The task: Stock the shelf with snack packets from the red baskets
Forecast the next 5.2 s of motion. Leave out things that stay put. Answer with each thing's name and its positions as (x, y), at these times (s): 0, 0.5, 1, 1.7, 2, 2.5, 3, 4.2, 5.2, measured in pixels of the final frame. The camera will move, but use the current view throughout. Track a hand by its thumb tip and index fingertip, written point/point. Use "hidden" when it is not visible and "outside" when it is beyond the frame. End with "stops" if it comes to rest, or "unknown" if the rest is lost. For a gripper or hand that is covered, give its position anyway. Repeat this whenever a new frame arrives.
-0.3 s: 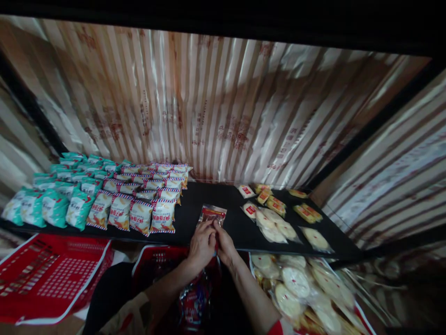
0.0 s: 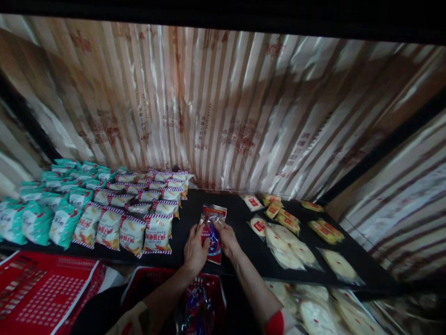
red and silver snack packet: (213, 233) (205, 203) (201, 195) (200, 190) (201, 190) (202, 191) (202, 189) (200, 198) (200, 198)
left hand: (204, 239)/(203, 225) (197, 212)/(199, 204) (199, 207)/(201, 200) (200, 204)/(200, 198) (200, 207)/(201, 199) (201, 206)/(200, 199) (201, 211)/(201, 202) (185, 306)/(196, 299) (160, 323)/(167, 316)
right hand: (213, 221)/(213, 222) (207, 199)/(209, 196) (204, 194)/(208, 187) (200, 195)/(201, 190) (201, 196)/(203, 191) (202, 197)/(204, 191) (200, 199)/(196, 193) (199, 294)/(196, 288) (177, 332)/(171, 333)

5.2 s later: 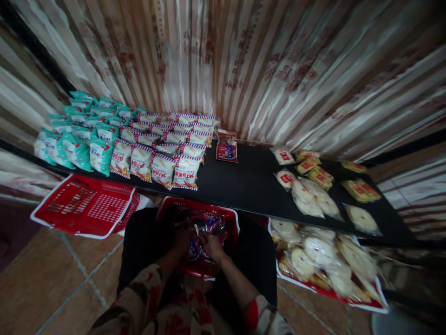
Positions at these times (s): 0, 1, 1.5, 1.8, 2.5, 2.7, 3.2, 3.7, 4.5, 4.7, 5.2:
red and silver snack packet: (197, 242) (213, 242) (239, 205) (242, 191) (242, 181) (246, 182) (241, 188) (239, 187) (241, 165) (238, 155) (233, 153)
left hand: (188, 233)/(192, 229) (210, 229)/(207, 224) (237, 191)/(232, 184) (242, 183)/(236, 181) (240, 174)/(236, 177) (241, 174)/(238, 178) (237, 176)/(232, 182) (240, 173)/(237, 177) (235, 160)/(231, 160) (228, 156)/(225, 151) (224, 158)/(226, 151)
right hand: (202, 239)/(197, 239) (220, 241)/(217, 232) (246, 200)/(243, 195) (248, 186)/(246, 184) (248, 177)/(248, 175) (249, 180)/(247, 178) (249, 181)/(248, 183) (246, 178)/(244, 182) (245, 159)/(248, 159) (242, 150)/(243, 150) (238, 151)/(238, 151)

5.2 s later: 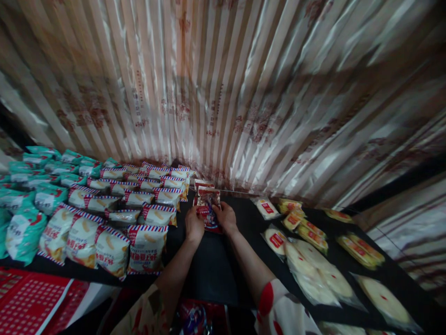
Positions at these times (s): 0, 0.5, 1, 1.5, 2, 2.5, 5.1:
red and silver snack packet: (209, 209) (208, 211) (207, 208) (203, 201) (203, 200) (202, 199) (208, 197)
right hand: (214, 206)/(214, 205) (214, 208)/(219, 199) (212, 205)/(212, 197) (202, 202)/(204, 193) (201, 202)/(202, 191) (202, 200)/(202, 191) outside

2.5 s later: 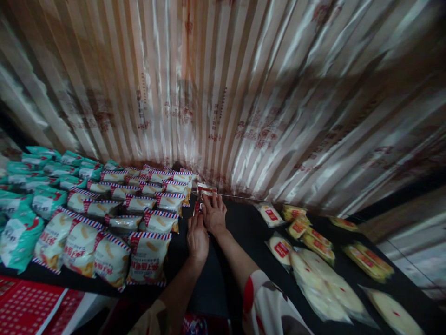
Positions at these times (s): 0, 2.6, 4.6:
red and silver snack packet: hidden outside (235, 319)
right hand: (204, 205)/(204, 195) outside (243, 311)/(226, 296)

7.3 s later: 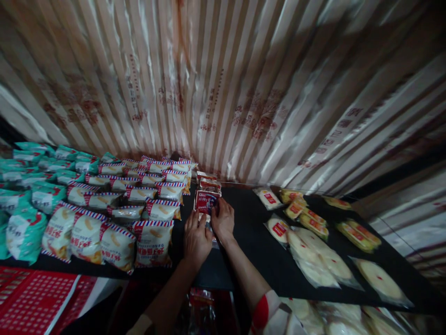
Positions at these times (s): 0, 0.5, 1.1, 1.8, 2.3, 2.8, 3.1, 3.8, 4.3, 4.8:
red and silver snack packet: hidden hidden hidden outside outside (216, 308) (212, 258) (206, 240) (205, 243) (206, 238)
left hand: (204, 230)/(206, 215) (205, 229)/(205, 215) outside outside outside (200, 316)/(198, 325) (197, 264)/(199, 267) (194, 251)/(193, 237) (197, 254)/(198, 239) (199, 254)/(204, 240)
right hand: (215, 207)/(218, 199) (215, 207)/(217, 199) outside outside outside (227, 295)/(224, 284) (227, 251)/(229, 236) (219, 236)/(218, 225) (218, 236)/(217, 225) (212, 231)/(211, 219)

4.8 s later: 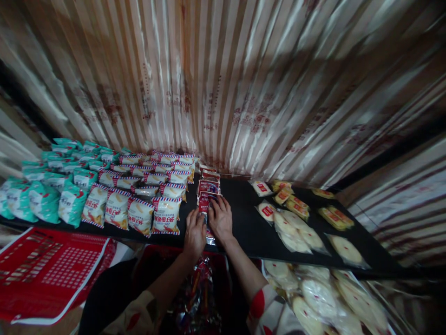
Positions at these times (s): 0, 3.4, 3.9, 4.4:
red and silver snack packet: (208, 214) (206, 227) stops
right hand: (213, 209)/(212, 201) (206, 260)/(200, 253) (200, 290)/(189, 277) outside/(196, 312)

